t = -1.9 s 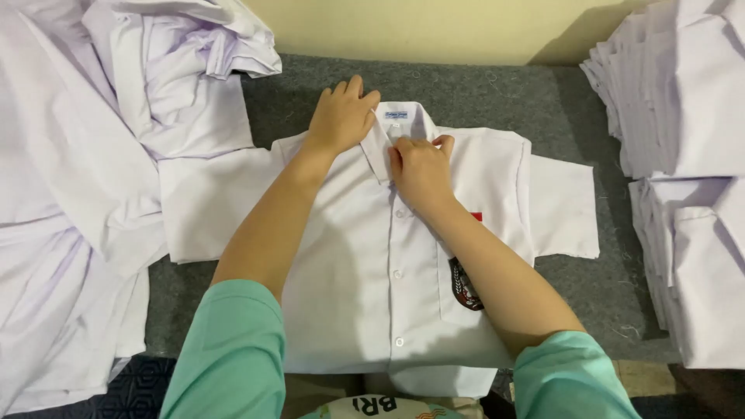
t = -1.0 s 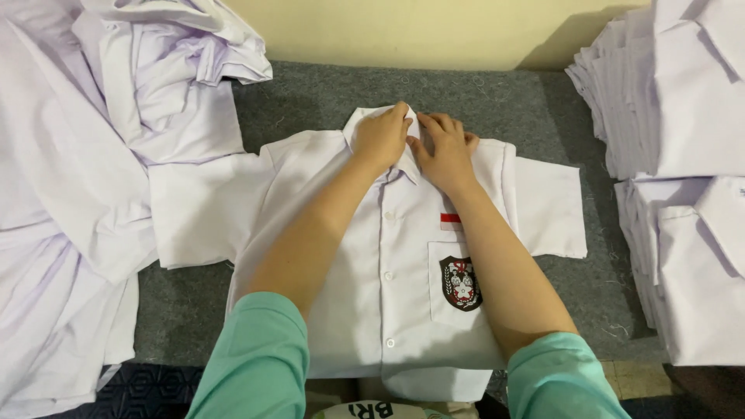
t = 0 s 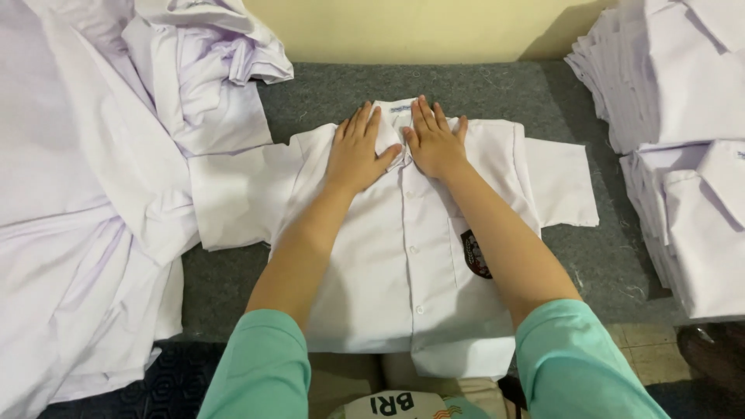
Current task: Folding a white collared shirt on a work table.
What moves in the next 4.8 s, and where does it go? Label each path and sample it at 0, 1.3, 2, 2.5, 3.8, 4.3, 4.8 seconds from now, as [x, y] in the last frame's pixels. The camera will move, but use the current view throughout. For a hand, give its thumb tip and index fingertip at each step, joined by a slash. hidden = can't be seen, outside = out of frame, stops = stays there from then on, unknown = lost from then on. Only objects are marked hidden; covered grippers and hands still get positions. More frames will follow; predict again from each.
white collared shirt with pocket badge: [404, 223] [402, 221] [403, 222] [400, 238] [398, 231] stops
left hand: [402, 148]/[378, 110] [295, 150]/[277, 138] [270, 230]/[268, 236] [299, 215]/[274, 206] [402, 152]/[391, 139] [359, 109]/[357, 125] [364, 109]/[368, 114]
right hand: [405, 127]/[414, 105] [548, 147]/[565, 144] [540, 222]/[543, 229] [522, 210]/[536, 211] [416, 101]/[421, 105] [429, 85]/[429, 110] [405, 88]/[436, 112]

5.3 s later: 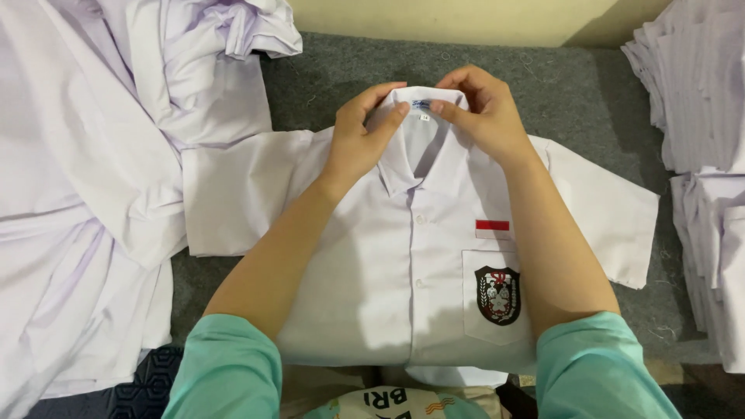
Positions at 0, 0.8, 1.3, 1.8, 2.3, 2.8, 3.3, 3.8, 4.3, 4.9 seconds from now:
left hand: [405, 105]/[405, 89] [413, 112]/[408, 98] [410, 112]/[412, 120] [397, 105]/[406, 98] [394, 104]/[402, 109] [388, 107]/[404, 105] [392, 110]/[398, 108] [384, 102]/[392, 106] [389, 114]/[396, 110] [384, 112]/[373, 119]
right hand: [431, 106]/[441, 93] [432, 113]/[438, 98] [429, 110]/[433, 110] [459, 102]/[474, 91] [462, 105]/[463, 107] [469, 111]/[454, 102] [463, 108]/[458, 100] [461, 103]/[461, 102] [458, 105]/[460, 111] [462, 104]/[492, 130]

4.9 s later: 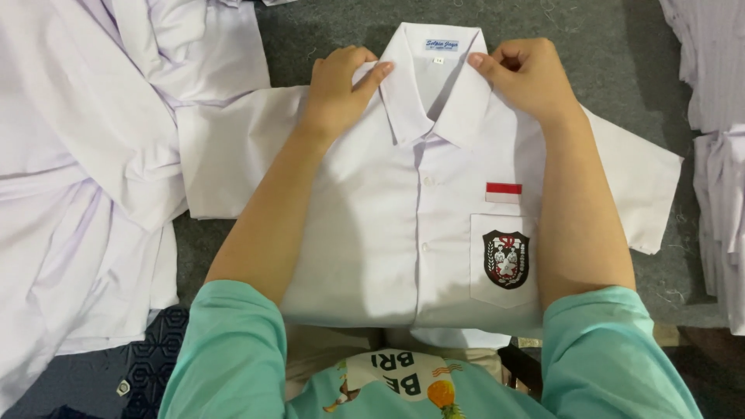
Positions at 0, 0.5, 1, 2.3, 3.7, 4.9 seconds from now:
left hand: [388, 64]/[377, 73] [412, 100]/[405, 83] [418, 115]/[410, 76] [417, 109]/[405, 69] [413, 109]/[405, 66] [431, 125]/[427, 121]
right hand: [473, 55]/[505, 84] [461, 64]/[484, 85] [460, 68]/[479, 64] [425, 113]/[434, 120] [417, 110]/[438, 122] [425, 70]/[446, 90]

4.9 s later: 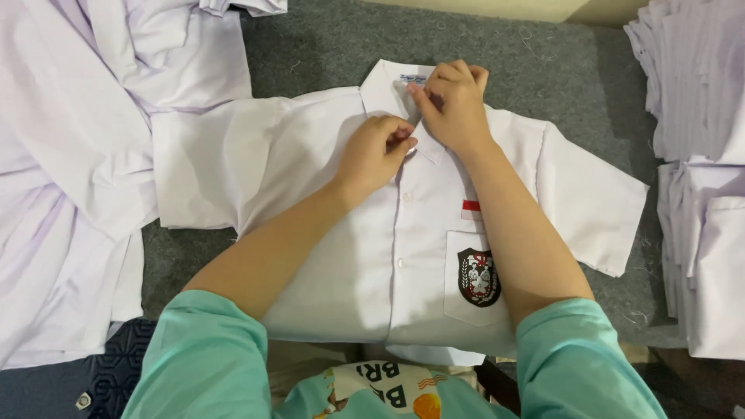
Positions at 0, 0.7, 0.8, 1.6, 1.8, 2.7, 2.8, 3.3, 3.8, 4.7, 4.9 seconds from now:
left hand: [414, 141]/[411, 137] [405, 145]/[413, 135] [419, 159]/[433, 139] [434, 182]/[433, 136] [414, 151]/[426, 124] [434, 103]/[421, 125] [436, 100]/[435, 113] [447, 92]/[444, 79] [439, 100]/[438, 108] [438, 107]/[437, 110] [438, 108]/[439, 111]
right hand: [410, 87]/[430, 107] [442, 77]/[442, 83] [444, 79]/[448, 80] [447, 68]/[448, 87] [462, 66]/[448, 82] [456, 57]/[462, 86] stops

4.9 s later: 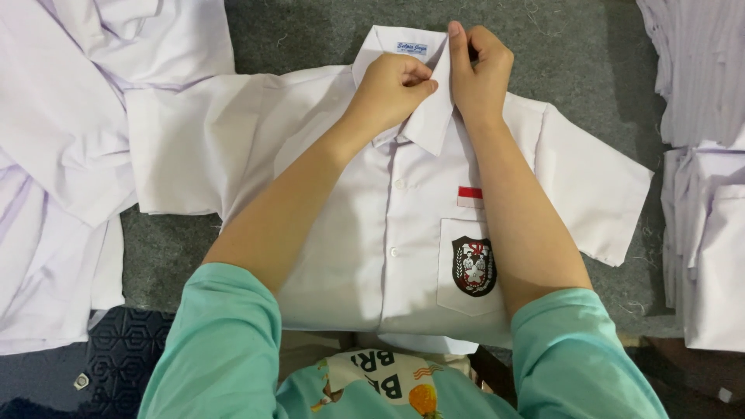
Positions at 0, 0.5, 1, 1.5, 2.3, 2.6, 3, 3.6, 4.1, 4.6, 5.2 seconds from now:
left hand: [437, 85]/[438, 88] [442, 90]/[414, 96] [446, 80]/[421, 98] [440, 92]/[406, 97] [442, 78]/[418, 95] [445, 77]/[446, 72] [445, 71]/[451, 58] [436, 103]/[422, 110] [424, 118]/[413, 119] [365, 37]/[363, 17] [392, 33]/[385, 53]
right hand: [455, 25]/[468, 63] [454, 27]/[465, 62] [456, 27]/[465, 63] [457, 26]/[468, 64] [457, 28]/[469, 66] [457, 27]/[468, 66] [458, 27]/[469, 65] [459, 26]/[470, 65] [457, 24]/[470, 64] [442, 28]/[443, 44] [394, 55]/[399, 71]

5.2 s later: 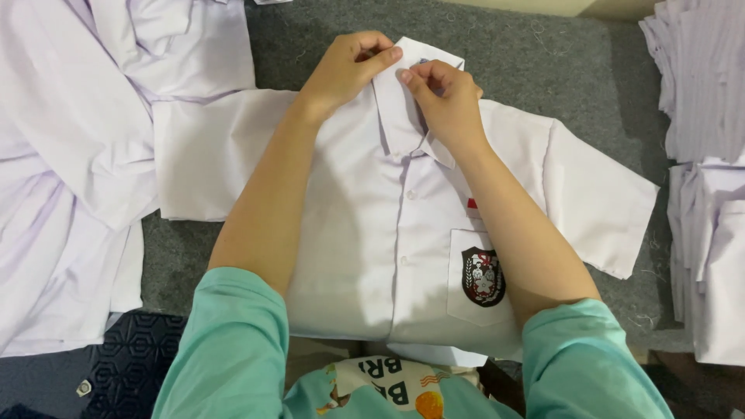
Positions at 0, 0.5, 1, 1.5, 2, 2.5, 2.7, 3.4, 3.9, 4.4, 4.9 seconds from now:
left hand: [401, 52]/[393, 70] [410, 48]/[402, 68] [404, 42]/[405, 50] [400, 41]/[401, 48] [404, 50]/[413, 37] [399, 52]/[412, 45] [397, 48]/[399, 24] [379, 61]/[371, 84] [384, 65]/[386, 63] [389, 81]/[391, 78] [388, 50]/[390, 67]
right hand: [403, 72]/[407, 87] [404, 86]/[433, 102] [404, 108]/[410, 110] [408, 123]/[416, 133] [408, 83]/[423, 109] [407, 109]/[418, 113] [401, 115]/[417, 106] [469, 71]/[476, 90] [456, 58]/[453, 84] [467, 49]/[466, 93] [457, 50]/[476, 87]

